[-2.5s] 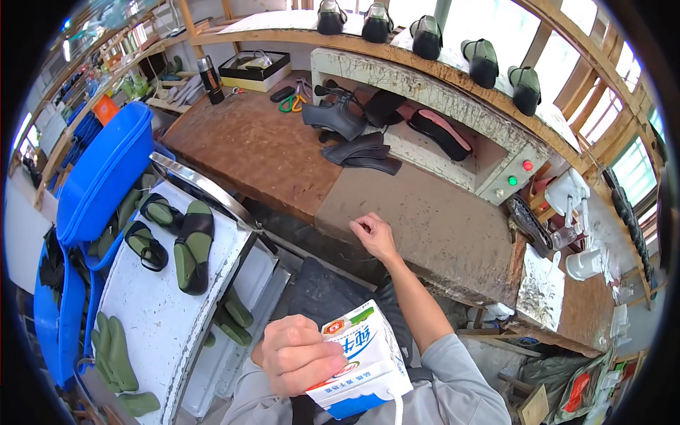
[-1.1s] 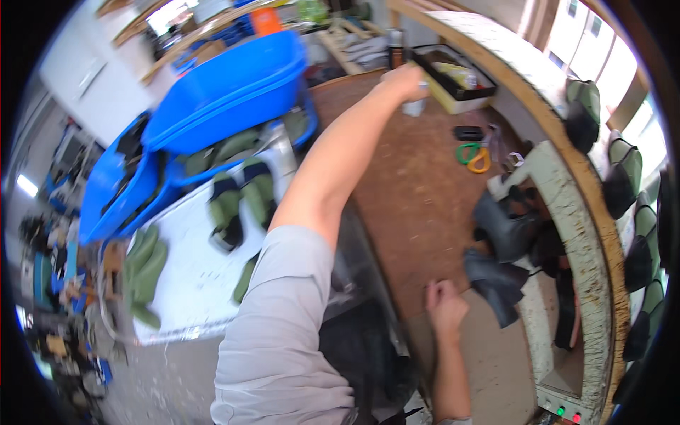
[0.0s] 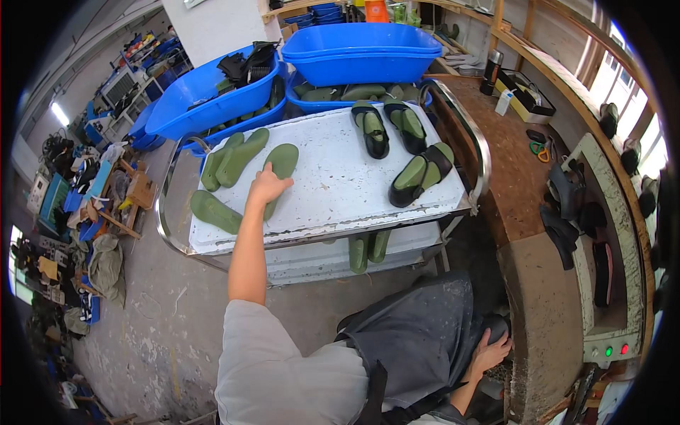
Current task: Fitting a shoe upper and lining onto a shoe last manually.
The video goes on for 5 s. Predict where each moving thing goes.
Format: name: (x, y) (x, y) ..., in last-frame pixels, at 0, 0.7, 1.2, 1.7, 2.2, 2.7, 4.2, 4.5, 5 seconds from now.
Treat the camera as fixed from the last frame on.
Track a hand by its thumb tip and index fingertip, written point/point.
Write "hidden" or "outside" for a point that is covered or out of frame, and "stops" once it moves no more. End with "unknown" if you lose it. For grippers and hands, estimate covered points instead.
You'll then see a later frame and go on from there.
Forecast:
green plastic shoe last: (277, 175) (405, 211) (523, 284) (525, 289) (528, 284) (523, 308) (485, 349) stops
black-edged insole with white underside: (611, 271) (611, 271) (611, 271) (601, 266) (603, 265) (584, 280) hidden hidden hidden
black leather shoe uppers with straps, stacked: (571, 197) (571, 197) (571, 197) (571, 197) (571, 197) (571, 197) (551, 183) (560, 185) (566, 189)
left hand: (290, 184)/(267, 163) (396, 224)/(419, 203) (526, 270)/(538, 288) (539, 262)/(547, 284) (541, 262)/(554, 281) (533, 308)/(532, 309) (563, 213)/(571, 209) (575, 223)/(584, 212) (571, 232)/(577, 228)
right hand: (491, 331)/(507, 334) (452, 317)/(453, 320) (541, 349)/(548, 349) (598, 292)/(602, 290) (602, 290)/(608, 288) (546, 323)/(550, 325) (533, 341)/(537, 338) (559, 306)/(561, 303) (585, 233)/(576, 238)

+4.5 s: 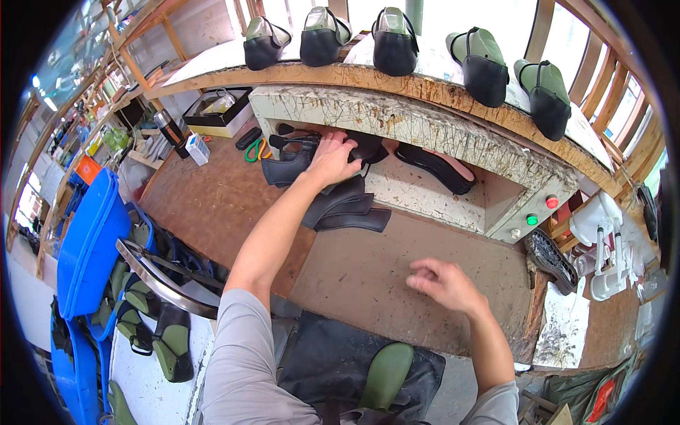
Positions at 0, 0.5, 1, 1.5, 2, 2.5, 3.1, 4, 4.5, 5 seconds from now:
black leather shoe upper with strap: hidden (383, 162) (381, 166) (387, 215) (449, 298) (467, 320) (458, 354) (386, 386) (388, 378) (385, 375)
black leather shoe uppers with straps, stacked: (297, 161) (307, 157) (312, 158) (314, 173) (322, 184) (329, 192) stops
left hand: (356, 167)/(355, 144) (360, 180)/(363, 166) (376, 151)/(371, 140) (346, 149)/(334, 143) (370, 202)/(362, 182) (467, 296)/(442, 280) (435, 346)/(440, 347) (368, 368)/(376, 363) (369, 362)/(367, 352) (367, 361)/(373, 360)
right hand: (412, 284)/(415, 269) (372, 168)/(371, 179) (366, 173)/(371, 179) (392, 218)/(392, 230) (491, 307)/(479, 314) (482, 337)/(472, 339) (470, 410)/(461, 401) (418, 378)/(410, 381) (415, 366)/(413, 377) (410, 364)/(404, 371)

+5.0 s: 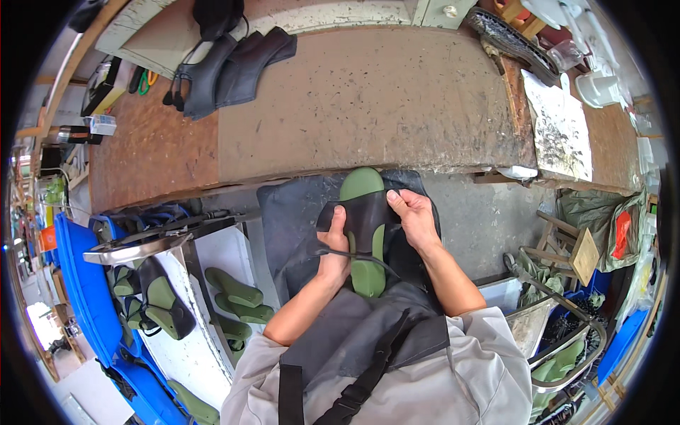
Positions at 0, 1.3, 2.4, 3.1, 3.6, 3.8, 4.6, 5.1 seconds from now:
green plastic shoe last: (365, 232) (335, 331) (390, 329) (380, 337) (375, 320) (379, 321) (364, 337) (310, 311)
black-edged insole with white underside: hidden (337, 300) (396, 305) (401, 313) (398, 279) (398, 282) (369, 303) (287, 267)
black leather shoe upper with strap: (368, 218) (340, 342) (376, 332) (370, 338) (383, 305) (382, 307) (366, 335) (325, 300)
left hand: (339, 208)/(348, 206) (304, 287)/(330, 263) (375, 318)/(373, 311) (379, 321)/(385, 303) (361, 294)/(362, 298) (359, 292)/(363, 300) (340, 310)/(381, 234) (252, 281)/(300, 265)
right hand: (389, 194)/(386, 206) (374, 355)/(364, 307) (417, 326)/(426, 288) (409, 346)/(404, 294) (431, 300)/(413, 265) (427, 305)/(416, 275) (375, 330)/(370, 297) (353, 271)/(345, 275)

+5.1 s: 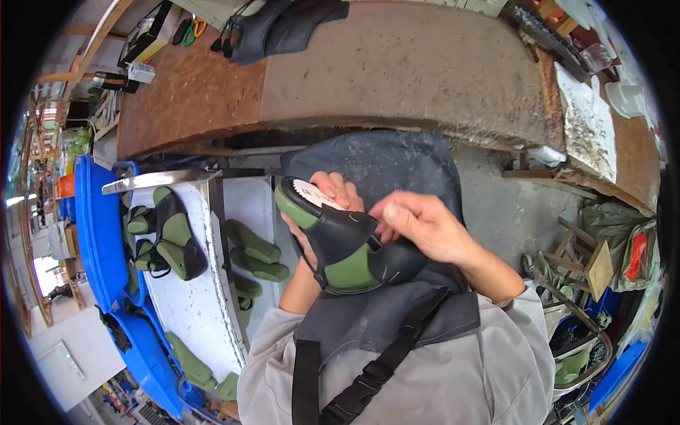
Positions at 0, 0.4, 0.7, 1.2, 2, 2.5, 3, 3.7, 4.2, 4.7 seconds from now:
green plastic shoe last: (335, 242) (332, 246) (336, 251) (344, 271) (295, 157) (343, 209) (336, 214) (355, 209) (366, 249) (383, 259)
black-edged insole with white underside: (316, 198) (321, 208) (325, 219) (340, 245) hidden hidden (347, 213) (355, 200) (371, 264) (382, 284)
black leather shoe upper with strap: (351, 236) (348, 245) (352, 255) (367, 282) (358, 196) (335, 254) (297, 217) (342, 177) (360, 221) (386, 250)
left hand: (278, 207)/(329, 198) (320, 202)/(334, 205) (324, 211)/(336, 214) (347, 218)/(349, 231) (227, 123)/(263, 105) (317, 142)/(338, 133) (249, 159)/(318, 155) (320, 144)/(346, 154) (335, 196)/(368, 194) (369, 234)/(391, 209)
right hand: (384, 204)/(373, 214) (374, 232)/(375, 238) (371, 234)/(377, 246) (372, 261)/(345, 188) (411, 206)/(402, 183) (355, 228)/(357, 197) (326, 243)/(356, 171) (337, 220)/(370, 177) (374, 253)/(400, 200) (383, 264)/(401, 213)

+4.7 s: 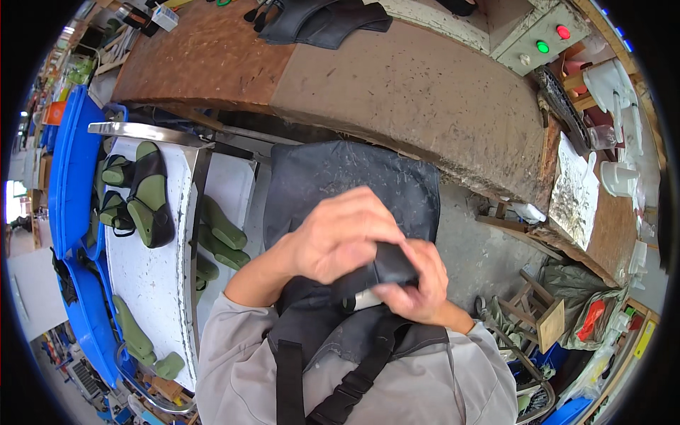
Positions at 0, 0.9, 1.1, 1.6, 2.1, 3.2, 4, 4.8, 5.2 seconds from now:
green plastic shoe last: (372, 276) (367, 248) (366, 248) (370, 253) (354, 239) (362, 243) (374, 248) (374, 231) (375, 230)
black-edged insole with white underside: (367, 300) (366, 264) (364, 264) (368, 268) (355, 249) (365, 252) (382, 254) (386, 223) (387, 219)
black leather shoe upper with strap: (377, 268) (367, 217) (367, 215) (361, 223) (356, 196) (363, 199) (374, 206) (380, 189) (382, 189)
left hand: (371, 250)/(393, 230) (353, 191)/(377, 196) (355, 191)/(377, 198) (365, 194)/(380, 202) (337, 170)/(362, 184) (354, 171)/(376, 189) (361, 180)/(379, 189) (367, 163)/(381, 175) (368, 163)/(381, 174)
right hand: (364, 280)/(400, 236) (362, 239)/(392, 212) (365, 237)/(391, 212) (378, 238)/(376, 223) (373, 241)/(388, 220) (387, 249)/(389, 242) (392, 237)/(406, 237) (359, 252)/(382, 257) (363, 242)/(388, 253)

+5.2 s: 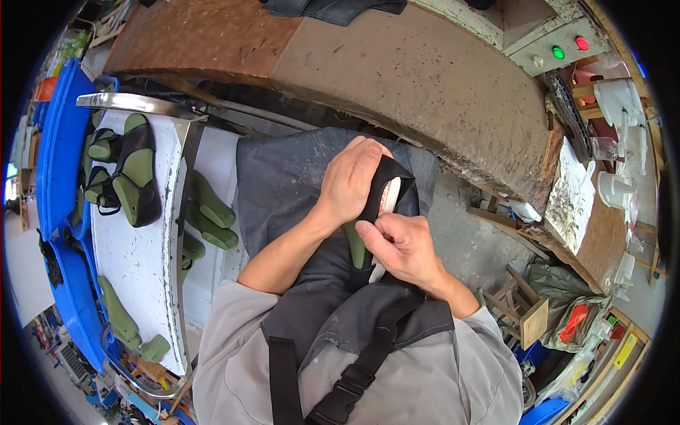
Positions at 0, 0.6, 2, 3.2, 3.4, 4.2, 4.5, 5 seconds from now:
green plastic shoe last: (375, 218) (369, 224) (349, 268) (359, 260) (371, 266) (360, 239) (359, 239) (370, 242)
black-edged insole with white underside: (388, 207) (381, 219) (355, 274) (361, 274) (368, 280) (358, 254) (357, 258) (373, 254)
black leather shoe upper with strap: (385, 175) (379, 187) (352, 223) (360, 223) (372, 229) (361, 195) (361, 198) (372, 200)
left hand: (373, 147)/(384, 159) (368, 166)/(378, 164) (333, 254)/(353, 193) (360, 255)/(378, 202) (355, 252)/(380, 200) (373, 214)/(381, 197) (371, 222)/(382, 200) (362, 261)/(383, 168)
right hand: (361, 229)/(386, 242) (359, 243)/(388, 258) (332, 287)/(338, 222) (358, 279)/(373, 202) (402, 227)/(378, 162) (372, 219)/(371, 167) (367, 235)/(374, 170) (392, 227)/(380, 162)

